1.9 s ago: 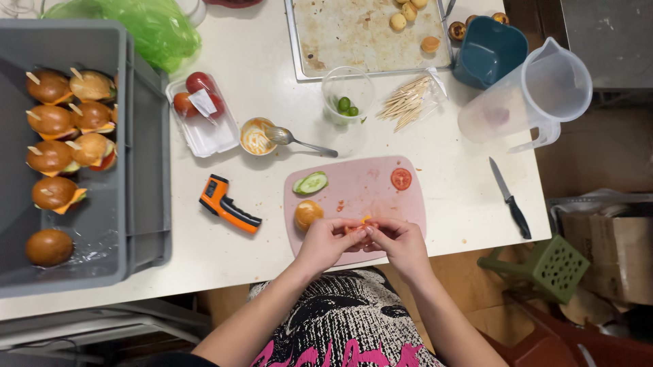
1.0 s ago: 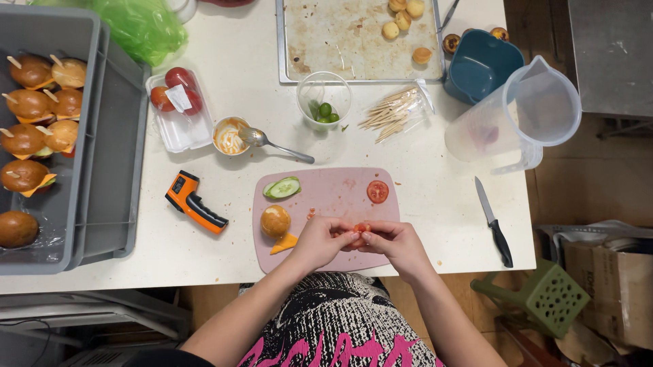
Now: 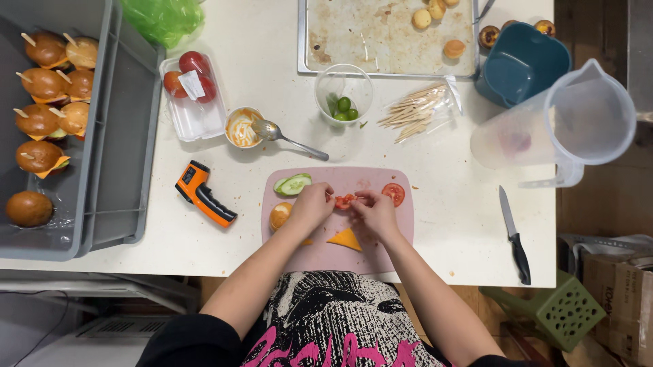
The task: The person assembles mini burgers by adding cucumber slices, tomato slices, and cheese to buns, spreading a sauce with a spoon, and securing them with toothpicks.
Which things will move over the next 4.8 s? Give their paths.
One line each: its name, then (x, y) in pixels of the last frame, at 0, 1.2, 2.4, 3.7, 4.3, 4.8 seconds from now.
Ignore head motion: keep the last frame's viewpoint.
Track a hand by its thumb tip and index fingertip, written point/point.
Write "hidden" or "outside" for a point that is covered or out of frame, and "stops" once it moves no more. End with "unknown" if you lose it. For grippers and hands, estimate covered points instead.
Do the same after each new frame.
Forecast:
cucumber slice: (294, 185) (303, 180) (342, 194) (346, 199) (347, 201) (339, 204)
triangular cheese slice: (346, 240) (346, 240) (340, 235) (336, 243) (359, 213) (345, 200)
left hand: (332, 198)/(331, 192) (304, 182)/(299, 174) (326, 212)/(324, 202) (340, 212)/(343, 187) (340, 207)/(341, 181) (334, 219)/(337, 191)
right hand: (353, 201)/(354, 196) (371, 206)/(371, 202) (337, 246)/(346, 224) (343, 252)/(346, 232) (368, 217)/(368, 218) (348, 209)/(350, 206)

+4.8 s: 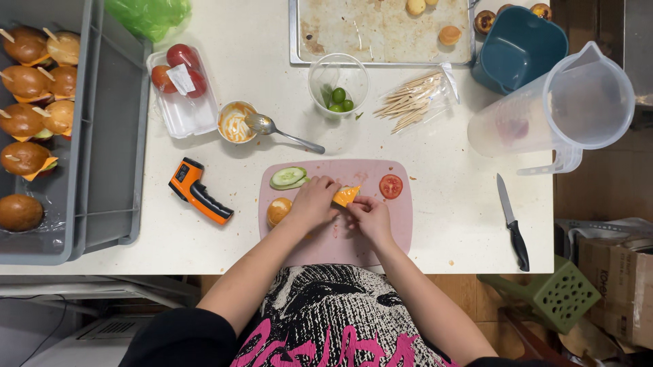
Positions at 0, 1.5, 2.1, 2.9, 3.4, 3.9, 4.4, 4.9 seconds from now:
golden mini burger bun: (279, 212) (279, 212) (279, 212) (305, 226) (331, 237) (340, 231) (337, 236) (341, 229)
cucumber slice: (340, 200) hidden (332, 224) (329, 243) (357, 237) (359, 243) stops
triangular cheese slice: (346, 196) (350, 196) (341, 208) (338, 237) (367, 234) (367, 239) (371, 232) (372, 234)
left hand: (335, 214)/(338, 186) (341, 206)/(338, 199) (334, 214)/(336, 204) (316, 245)/(303, 204) (344, 256)/(331, 211) (344, 231)/(344, 213) (349, 250)/(333, 214) (352, 243)/(333, 205)
right hand: (349, 204)/(350, 201) (351, 204)/(347, 198) (348, 215)/(341, 207) (348, 244)/(336, 233) (374, 241)/(359, 226) (377, 249)/(357, 230) (380, 236)/(367, 224) (383, 241)/(368, 228)

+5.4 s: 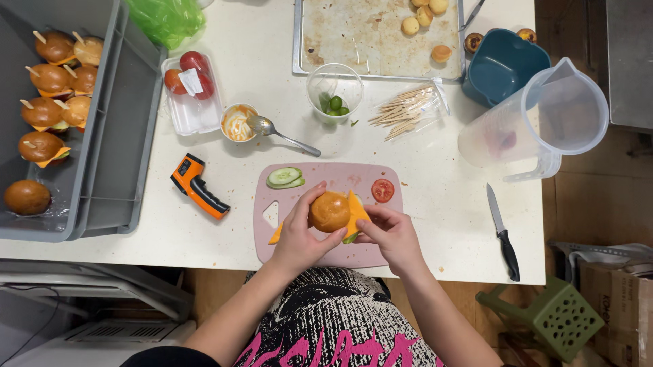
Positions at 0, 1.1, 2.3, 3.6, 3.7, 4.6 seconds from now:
golden mini burger bun: (330, 212) (334, 213) (328, 190) (348, 164) (347, 162) (320, 184)
torn tomato slice: hidden hidden hidden hidden (338, 201) (292, 221)
cucumber slice: (350, 236) hidden (334, 212) (358, 194) (355, 192) (304, 214)
triangular cheese slice: (355, 215) (348, 209) (351, 194) (356, 196) (355, 193) (309, 218)
left hand: (344, 231)/(322, 187) (350, 237)/(325, 190) (336, 223)/(327, 163) (334, 176)/(335, 134) (331, 176)/(333, 131) (313, 243)/(303, 155)
right hand: (361, 221)/(357, 210) (354, 215)/(351, 200) (352, 211)/(358, 194) (347, 205)/(377, 170) (345, 205)/(374, 167) (310, 218)/(339, 192)

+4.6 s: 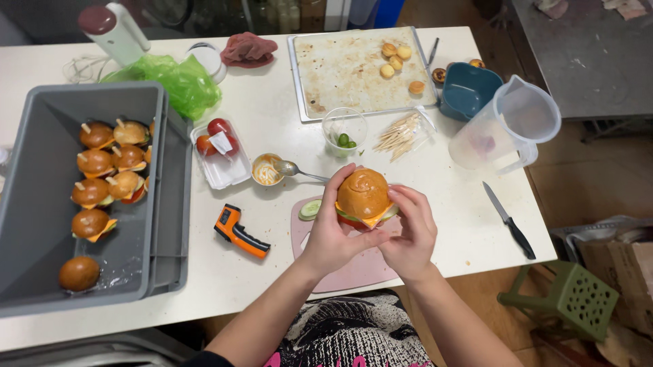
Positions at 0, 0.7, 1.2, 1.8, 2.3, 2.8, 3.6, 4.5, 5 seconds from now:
golden mini burger bun: (363, 195) (343, 192) (364, 183) (364, 180) (362, 191) (365, 219) (357, 239) (363, 252) (364, 253)
torn tomato slice: (356, 225) (330, 216) (357, 202) (358, 201) (350, 211) (348, 237) (337, 254) (343, 268) (345, 267)
cucumber slice: (365, 217) (345, 211) (372, 198) (370, 196) (361, 207) (355, 235) (344, 252) (349, 265) (350, 262)
triangular cheese slice: (370, 219) (346, 213) (372, 199) (372, 195) (368, 208) (371, 239) (357, 259) (367, 272) (369, 273)
wooden toothpick: hidden hidden hidden hidden (403, 159) (385, 195) (371, 220) hidden hidden
wooden toothpick: hidden hidden hidden (382, 149) (348, 168) stops
left hand: (382, 237)/(353, 169) (358, 225)/(338, 173) (384, 205)/(358, 168) (384, 199)/(355, 167) (377, 219)/(357, 174) (375, 255)/(366, 197) (364, 275)/(359, 210) (358, 274)/(359, 218) (359, 275)/(361, 222)
right hand: (366, 223)/(391, 191) (407, 206)/(418, 192) (395, 149)/(391, 146) (386, 146)/(386, 143) (412, 157)/(408, 155) (392, 197)/(385, 188) (374, 234)/(358, 216) (377, 248)/(357, 230) (375, 252)/(360, 233)

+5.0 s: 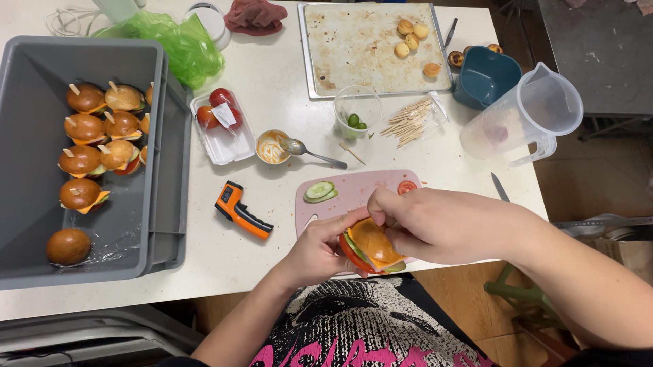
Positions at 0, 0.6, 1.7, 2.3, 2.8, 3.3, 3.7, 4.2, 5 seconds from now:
golden mini burger bun: (374, 243) (381, 247) (385, 255) (375, 215) (333, 221) (114, 222) (144, 199) (138, 189) (128, 191)
torn tomato slice: (353, 257) (359, 264) (364, 269) (360, 234) hidden hidden hidden hidden hidden
cucumber slice: (359, 252) (365, 258) (371, 267) (366, 232) (224, 224) (143, 219) (150, 207) (155, 197) (142, 197)
triangular cheese slice: (379, 264) (385, 270) (394, 280) (388, 237) (347, 243) (135, 235) (157, 206) (149, 200) (132, 203)
wooden toothpick: hidden hidden hidden (391, 190) (348, 201) (139, 216) hidden hidden (122, 186)
left hand: (367, 265)/(372, 210) (373, 266)/(376, 214) (377, 266)/(372, 215) (372, 245)/(346, 183) (327, 209)/(321, 187) (130, 225)/(143, 214) (171, 195)/(182, 203) (172, 195)/(184, 207) (212, 251)/(215, 254)
right hand: (393, 242)/(378, 222) (396, 246)/(385, 225) (399, 247)/(396, 229) (382, 253)/(353, 185) (348, 234)/(317, 186) (306, 227)/(287, 174) (255, 231)/(255, 189) (222, 239)/(221, 204) (219, 241)/(221, 214)

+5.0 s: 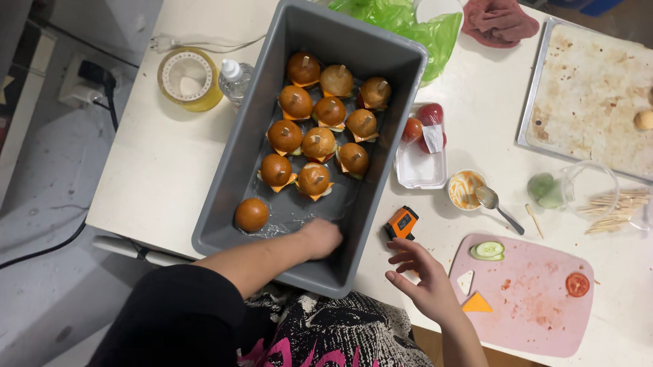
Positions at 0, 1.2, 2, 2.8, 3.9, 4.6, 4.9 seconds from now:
brown mini burger bun: (252, 215) (252, 215) (252, 215) hidden outside (503, 299) (526, 299)
left hand: (330, 243)/(329, 244) (342, 264)/(343, 260) (333, 263)/(333, 258) (263, 211)/(264, 195) outside/(519, 319) (487, 291)/(470, 265) (513, 311)/(495, 269)
right hand: (388, 275)/(392, 243) (356, 255)/(348, 238) (334, 241)/(331, 228) (328, 243)/(315, 235) (532, 366)/(516, 315) (494, 311)/(482, 275) (501, 314)/(503, 269)

